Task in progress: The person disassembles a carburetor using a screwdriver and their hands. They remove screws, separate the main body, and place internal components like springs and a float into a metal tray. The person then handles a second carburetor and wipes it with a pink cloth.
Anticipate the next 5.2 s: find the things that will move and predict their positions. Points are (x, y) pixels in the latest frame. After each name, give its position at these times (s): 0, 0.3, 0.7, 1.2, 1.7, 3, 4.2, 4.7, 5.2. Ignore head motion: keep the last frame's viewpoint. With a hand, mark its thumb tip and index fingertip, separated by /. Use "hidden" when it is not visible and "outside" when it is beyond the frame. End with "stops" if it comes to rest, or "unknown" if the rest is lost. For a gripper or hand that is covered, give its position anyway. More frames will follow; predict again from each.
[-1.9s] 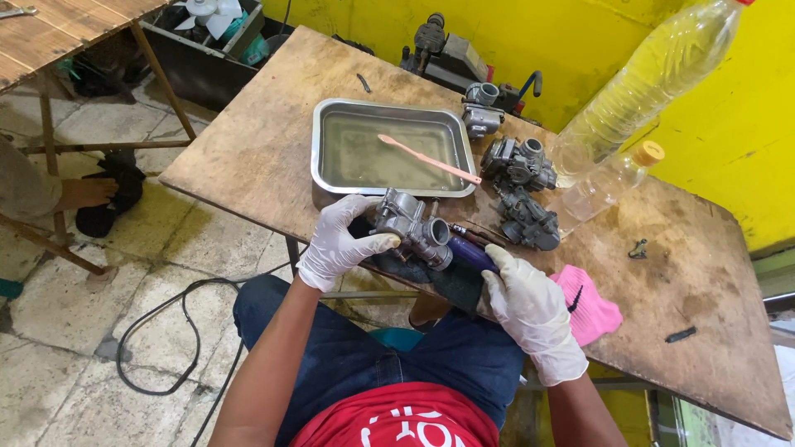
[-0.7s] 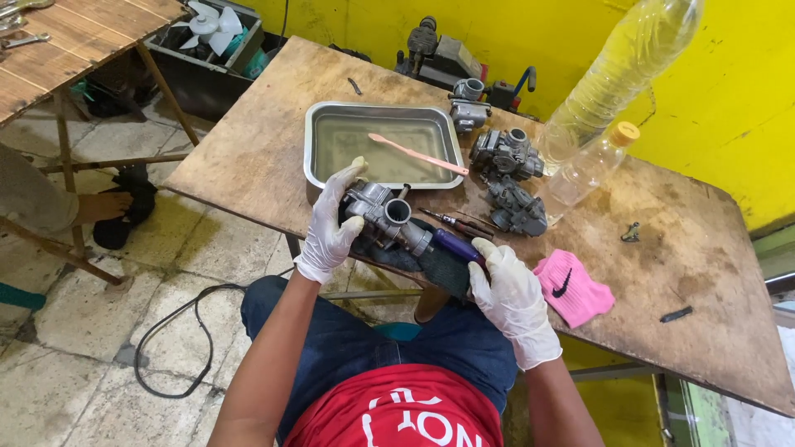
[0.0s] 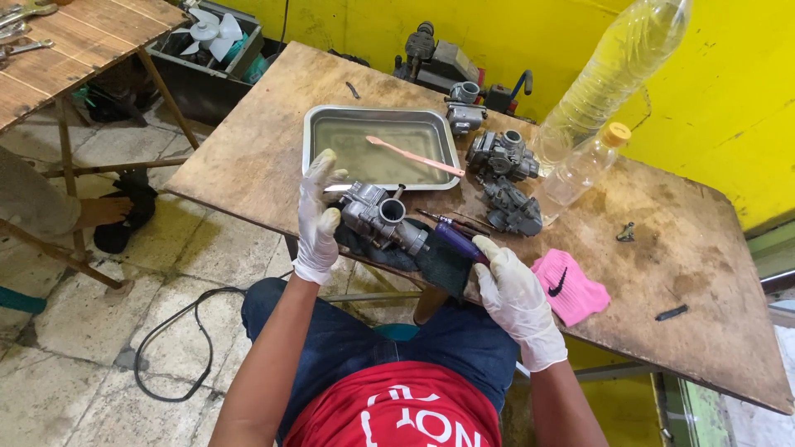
purple-handled screwdriver with red collar: (465, 243) (459, 249) (458, 237) (458, 243) (471, 236) (444, 287) (452, 292) (533, 254) (506, 254)
left hand: (335, 211)/(330, 155) (321, 209)/(324, 156) (323, 211)/(333, 162) (329, 210)/(336, 162) (320, 210)/(323, 159) (414, 305)/(415, 277) (428, 311)/(426, 282) (398, 283)/(389, 241) (388, 279)/(378, 239)
right hand: (478, 267)/(475, 238) (473, 266)/(474, 234) (473, 260)/(473, 237) (469, 262)/(473, 235) (487, 261)/(489, 233) (504, 294)/(500, 277) (455, 297)/(443, 290) (546, 257)/(540, 252) (521, 251)/(514, 240)

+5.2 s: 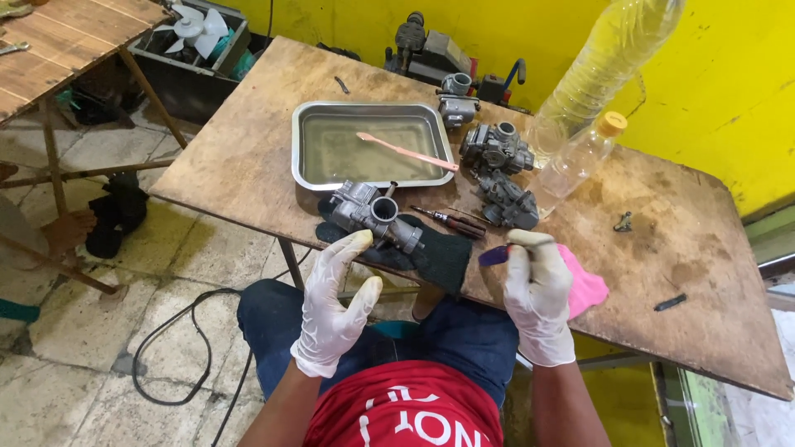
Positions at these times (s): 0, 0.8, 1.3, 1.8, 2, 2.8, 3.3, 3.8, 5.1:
silver carburetor body: (373, 216) (373, 216) (373, 216) (381, 216) (392, 218) (404, 235) (385, 228) (363, 178) (335, 117)
purple-handled screwdriver with red collar: (499, 255) (456, 231) stops
round dark carburetor cap: (412, 240) (412, 240) (412, 240) (430, 224) (447, 223) hidden hidden hidden (373, 122)
left hand: (380, 281)/(369, 240) (382, 275)/(370, 237) (364, 230)/(342, 189) (365, 220)/(345, 181) (390, 231)/(350, 169) (358, 215)/(364, 212) (338, 203)/(344, 200) (317, 150)/(326, 150) (296, 96)/(305, 95)
right hand: (516, 247)/(509, 236) (435, 224)/(437, 200) (402, 252)/(407, 222) (407, 237)/(406, 212) (434, 229)/(430, 213) (450, 211)/(443, 225) (400, 230)/(407, 194) (401, 187)/(396, 181) (375, 122)/(370, 143)

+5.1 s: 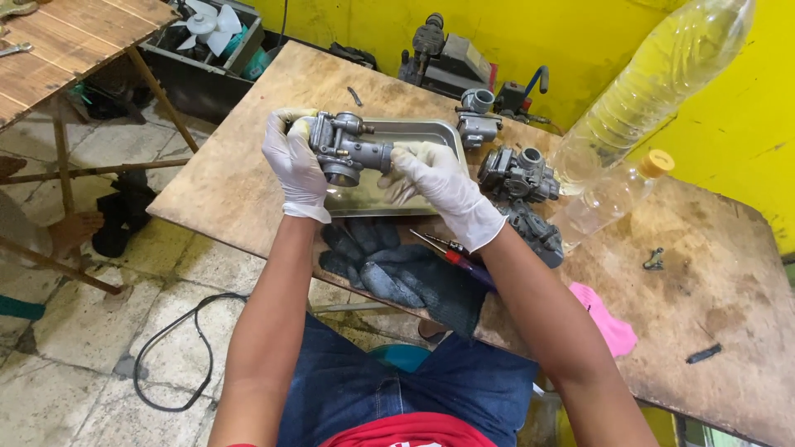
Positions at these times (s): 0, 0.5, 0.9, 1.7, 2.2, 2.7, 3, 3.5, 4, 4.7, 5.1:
silver carburetor body: (345, 149) (350, 155) (345, 154) (346, 158) (341, 160) (347, 160) (336, 156) (331, 150) (301, 146) (255, 150) (259, 158)
metal coil spring: hidden hidden hidden hidden hidden hidden hidden (392, 157) (389, 153) (355, 184) (357, 191)
cylindrical metal throttle slide: hidden hidden hidden hidden hidden hidden hidden (412, 164) (432, 164) (406, 183) (420, 164)
round dark carburetor cap: (388, 156) (394, 163) (389, 162) hidden hidden hidden hidden (427, 171) (447, 170) (436, 166) (431, 165)
left hand: (304, 121)/(314, 119) (309, 127)/(320, 123) (306, 128)/(317, 123) (305, 133)/(316, 128) (303, 139)/(317, 129) (308, 141)/(321, 133) (292, 139)/(307, 131) (283, 130)/(300, 122) (254, 126)/(269, 118) (201, 139)/(210, 134) (208, 143)/(221, 137)
right hand: (389, 151)/(383, 173) (384, 164)/(382, 155) (381, 160)/(376, 150) (392, 147)/(379, 161) (379, 149)/(376, 114) (399, 133)/(389, 109) (428, 134)/(405, 112) (380, 171)/(392, 131) (400, 163)/(409, 134) (380, 191)/(379, 153) (407, 175)/(408, 153)

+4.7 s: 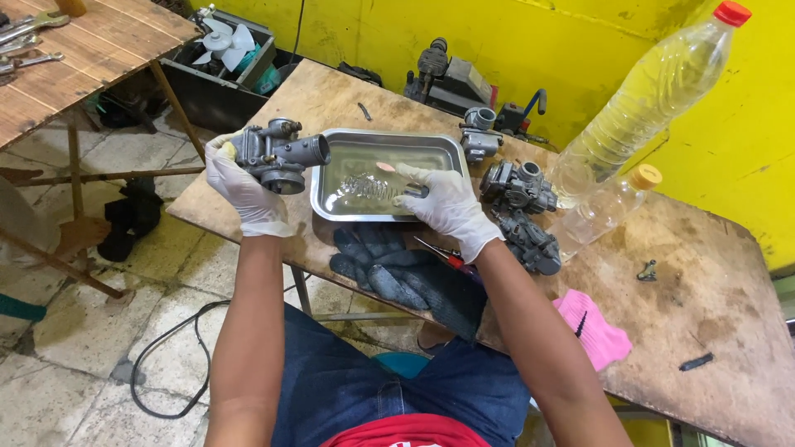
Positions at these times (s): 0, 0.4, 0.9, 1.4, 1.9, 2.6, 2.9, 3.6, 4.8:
silver carburetor body: (281, 154) (285, 161) (289, 168) (296, 172) (301, 177) (308, 184) (315, 186) (326, 204) (421, 284)
cylindrical metal throttle slide: (416, 190) (428, 175) (410, 191) (404, 192) (401, 190) (385, 175) stops
round dark carburetor cap: (443, 177) (438, 176) (432, 178) (426, 181) hidden hidden hidden (421, 197) (421, 197)
left hand: (232, 143)/(241, 139) (239, 146)/(250, 142) (242, 151)/(257, 146) (256, 156)/(273, 151) (262, 162)/(280, 157) (271, 166)/(286, 161) (275, 166)/(289, 161) (289, 174)/(299, 164) (403, 252)/(417, 250)
right hand: (392, 197)/(391, 162) (415, 184)/(417, 165) (405, 196)/(402, 178) (417, 194)/(418, 182) (413, 191)/(406, 189) (399, 188)/(395, 175) (371, 215)/(365, 164) (387, 249)/(386, 187) (423, 317)/(447, 275)

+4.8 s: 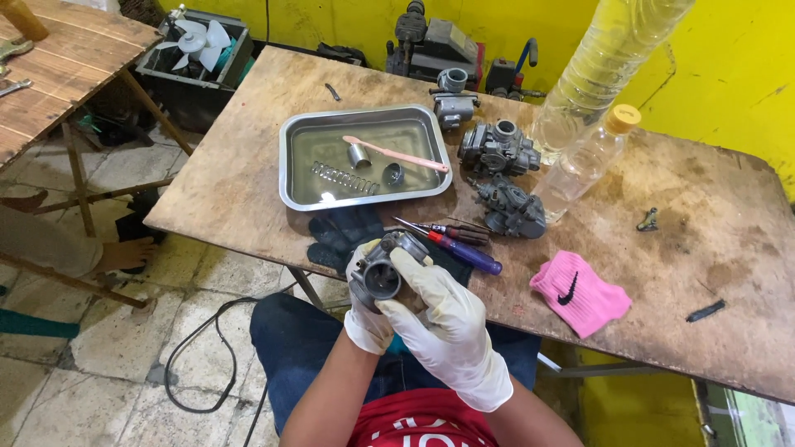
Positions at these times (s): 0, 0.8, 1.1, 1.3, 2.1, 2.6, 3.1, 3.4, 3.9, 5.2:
silver carburetor body: (386, 266) (411, 255) (400, 253) (396, 252) (370, 254) (372, 255) (376, 243) (372, 243) (364, 246) (378, 267)
purple-handled screwdriver with red collar: (456, 248) (456, 248) (456, 248) (456, 248) (456, 248) (456, 248) (456, 248) (453, 246) (471, 238) (485, 269)
left hand: (371, 234)/(386, 230) (371, 238)/(387, 229) (350, 238)/(367, 219) (345, 243)/(361, 221) (315, 242)/(333, 215) (327, 225)/(341, 207) (368, 207)/(357, 187) (356, 213)/(350, 190) (307, 264)/(360, 191) (349, 322)/(360, 217)
right hand: (383, 300)/(400, 255) (447, 263)/(454, 218) (448, 261)/(448, 219) (447, 259)/(446, 220) (415, 267)/(410, 225) (403, 275)/(404, 237) (411, 277)/(409, 258) (464, 274)/(472, 249) (491, 245)/(517, 212) (474, 282)/(470, 247)

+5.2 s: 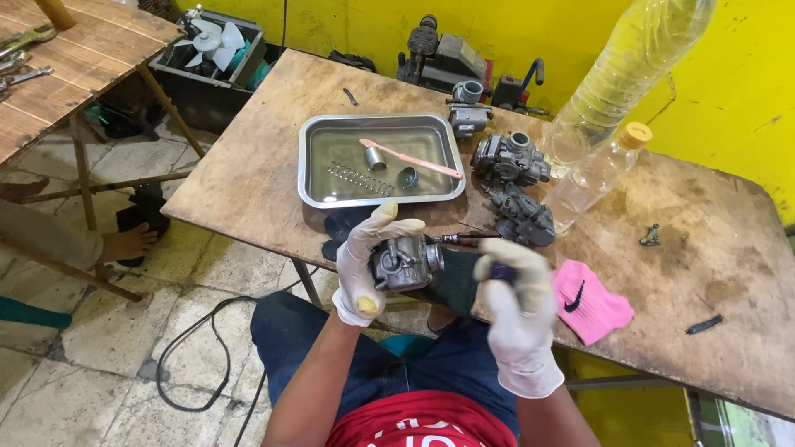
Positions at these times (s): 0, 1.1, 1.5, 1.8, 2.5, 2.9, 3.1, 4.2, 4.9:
silver carburetor body: (402, 262) (424, 289) (424, 276) (418, 267) (430, 245) stops
purple-handled screwdriver with red collar: (501, 271) (462, 312) (467, 298) (459, 280) (544, 213) (520, 198) (514, 199) (491, 203) (495, 206)
left hand: (374, 313)/(386, 214) (393, 351)/(381, 212) (390, 344)/(404, 217) (448, 293)/(427, 227) (421, 231)/(434, 207) (422, 230)/(435, 207) stops
right hand: (493, 282)/(491, 247) (437, 324)/(450, 265) (435, 311)/(457, 254) (430, 282)/(442, 241) (591, 182)/(564, 167) (562, 163)/(537, 151) (556, 164)/(532, 152) (517, 160)/(515, 140) (504, 167)/(502, 142)

